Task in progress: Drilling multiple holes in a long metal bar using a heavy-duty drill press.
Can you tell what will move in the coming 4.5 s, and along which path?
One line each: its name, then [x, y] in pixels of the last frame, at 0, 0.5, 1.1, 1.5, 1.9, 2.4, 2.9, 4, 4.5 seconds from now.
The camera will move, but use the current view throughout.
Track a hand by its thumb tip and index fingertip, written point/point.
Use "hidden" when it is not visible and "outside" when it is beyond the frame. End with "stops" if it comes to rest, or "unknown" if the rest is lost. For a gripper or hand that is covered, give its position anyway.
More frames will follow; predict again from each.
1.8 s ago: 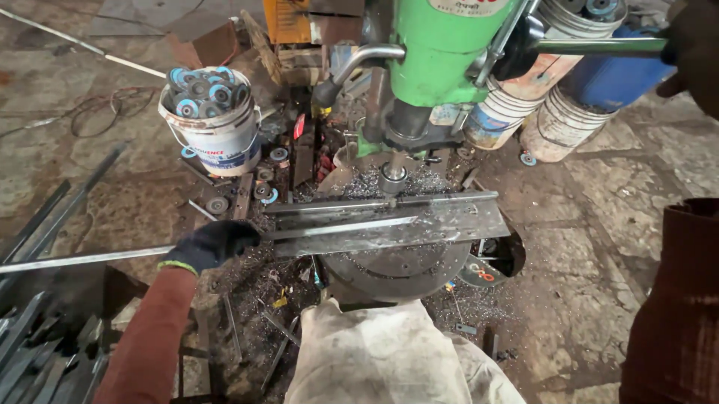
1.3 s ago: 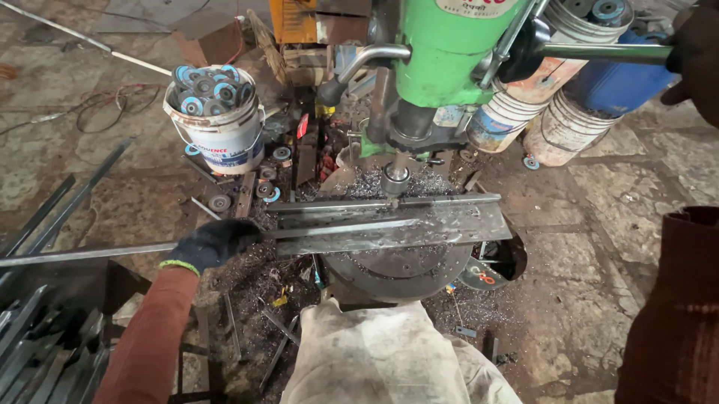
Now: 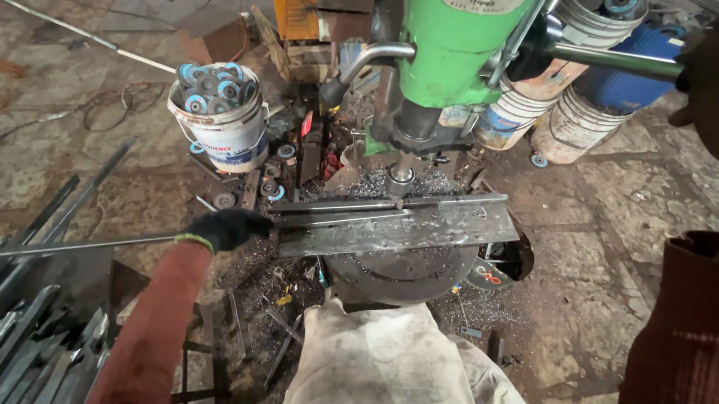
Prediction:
long metal bar: [166, 237] [160, 231] [157, 232] [159, 233] [149, 227] [171, 236] [199, 232] [231, 224] [241, 221]
drill press feed handle with black grips: [607, 59] [552, 114] [504, 121] [497, 112] [498, 111] [573, 102] [586, 91] [571, 98] [570, 101]
left hand: [261, 231]/[272, 226] [256, 223]/[266, 219] [250, 222]/[261, 223] [249, 223]/[259, 226] [252, 220]/[260, 225] [279, 221]/[264, 229] [267, 223]/[257, 223] [279, 217]/[265, 211] [283, 214]/[267, 211]
right hand: [674, 68]/[664, 85] [586, 163]/[581, 165] [484, 151]/[486, 164] [479, 132]/[480, 134] [479, 137]/[486, 143] [598, 145]/[609, 151] [616, 130]/[631, 129] [595, 141]/[610, 134] [595, 143]/[606, 144]

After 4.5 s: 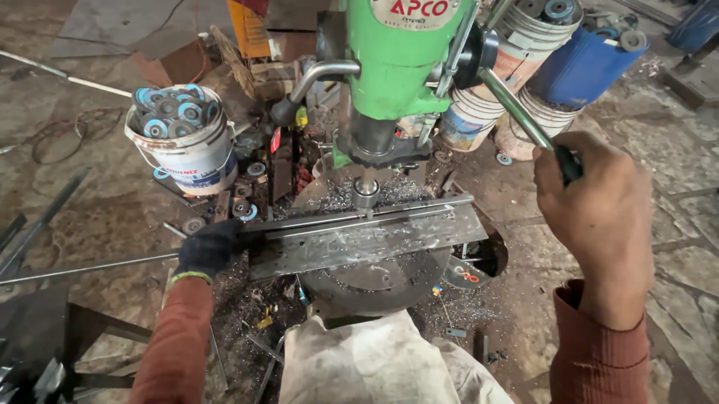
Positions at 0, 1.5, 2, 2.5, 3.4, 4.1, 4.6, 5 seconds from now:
drill press feed handle with black grips: [518, 111] [509, 117] [508, 120] [504, 124] [501, 123] [494, 129] [492, 131] [488, 132]
right hand: [544, 149]/[555, 150] [541, 161]/[545, 151] [526, 165]/[546, 179] [521, 166]/[539, 177] [518, 173]/[529, 180] [510, 172]/[520, 175] [501, 179]/[512, 181] [495, 181]/[508, 181]

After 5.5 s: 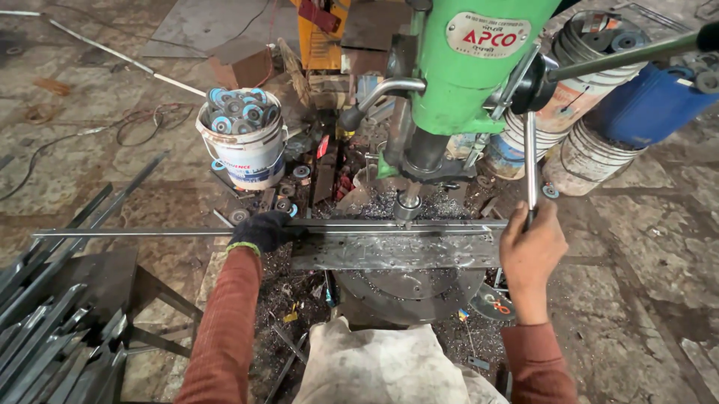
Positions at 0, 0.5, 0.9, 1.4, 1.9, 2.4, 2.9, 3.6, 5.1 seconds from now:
drill press feed handle with black grips: [530, 159] [517, 151] [515, 149] [516, 150] [516, 150] [516, 148] [514, 147] [513, 148] hidden
right hand: [523, 203]/[532, 204] [499, 185]/[499, 196] [498, 176]/[497, 180] [499, 173]/[497, 177] [499, 171]/[498, 171] [499, 171]/[498, 173] [497, 169]/[497, 173] [496, 166]/[492, 166] unknown

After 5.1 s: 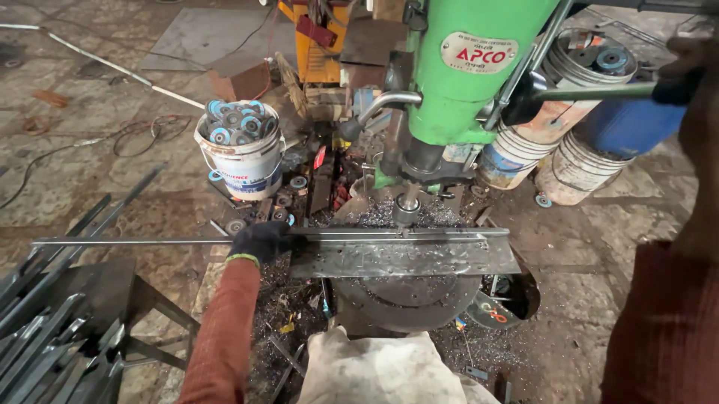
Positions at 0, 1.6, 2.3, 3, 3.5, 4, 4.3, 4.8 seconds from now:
long metal bar: [262, 239] [327, 240] [321, 242] [331, 238] [333, 243] [329, 245] [333, 243] [336, 245]
drill press feed handle with black grips: hidden [595, 87] [582, 92] [580, 117] [542, 165] stops
left hand: [303, 243]/[289, 232] [280, 232]/[287, 228] [290, 246]/[281, 231] [284, 231]/[284, 228] [286, 242]/[282, 234] [293, 245]/[283, 234] stops

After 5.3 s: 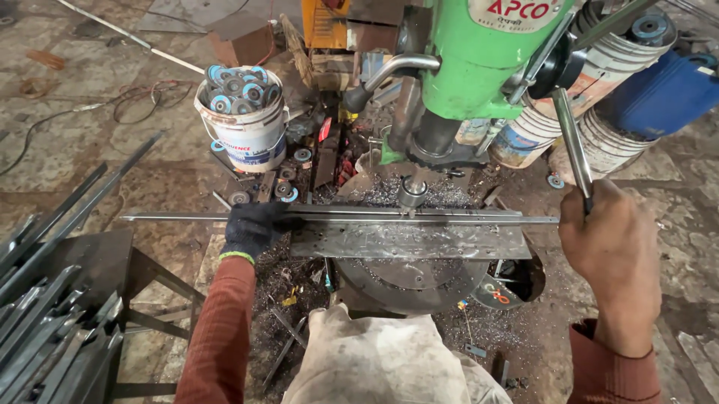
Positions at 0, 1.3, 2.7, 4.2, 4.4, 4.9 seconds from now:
long metal bar: [342, 218] [346, 218] [350, 219] [357, 220] stops
drill press feed handle with black grips: [572, 137] [564, 143] [553, 146] [526, 133] stops
right hand: [573, 193]/[586, 211] [561, 196]/[566, 212] [543, 192]/[552, 211] [506, 145]/[507, 152] [508, 146]/[511, 152] [507, 147]/[514, 144]

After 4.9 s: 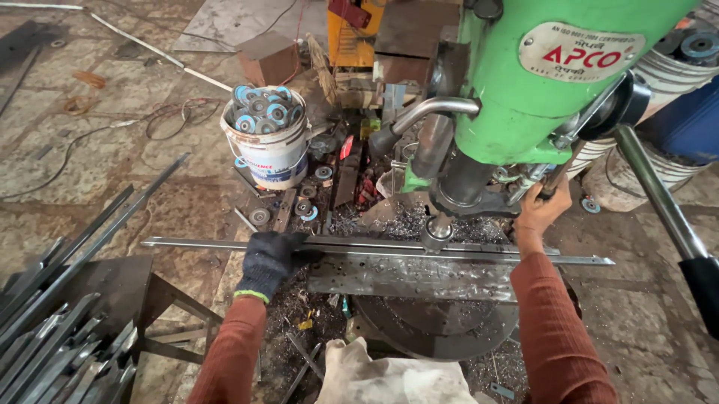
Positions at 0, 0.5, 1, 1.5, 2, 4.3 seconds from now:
left hand: [318, 254]/[305, 237] [316, 257]/[305, 237] [319, 257]/[306, 238] [316, 253]/[303, 237] [312, 249]/[303, 238] [285, 232]/[267, 209]
right hand: [538, 179]/[545, 175] [538, 176]/[543, 171] [536, 173]/[555, 158] [542, 155]/[540, 155] [541, 165]/[544, 162] unknown

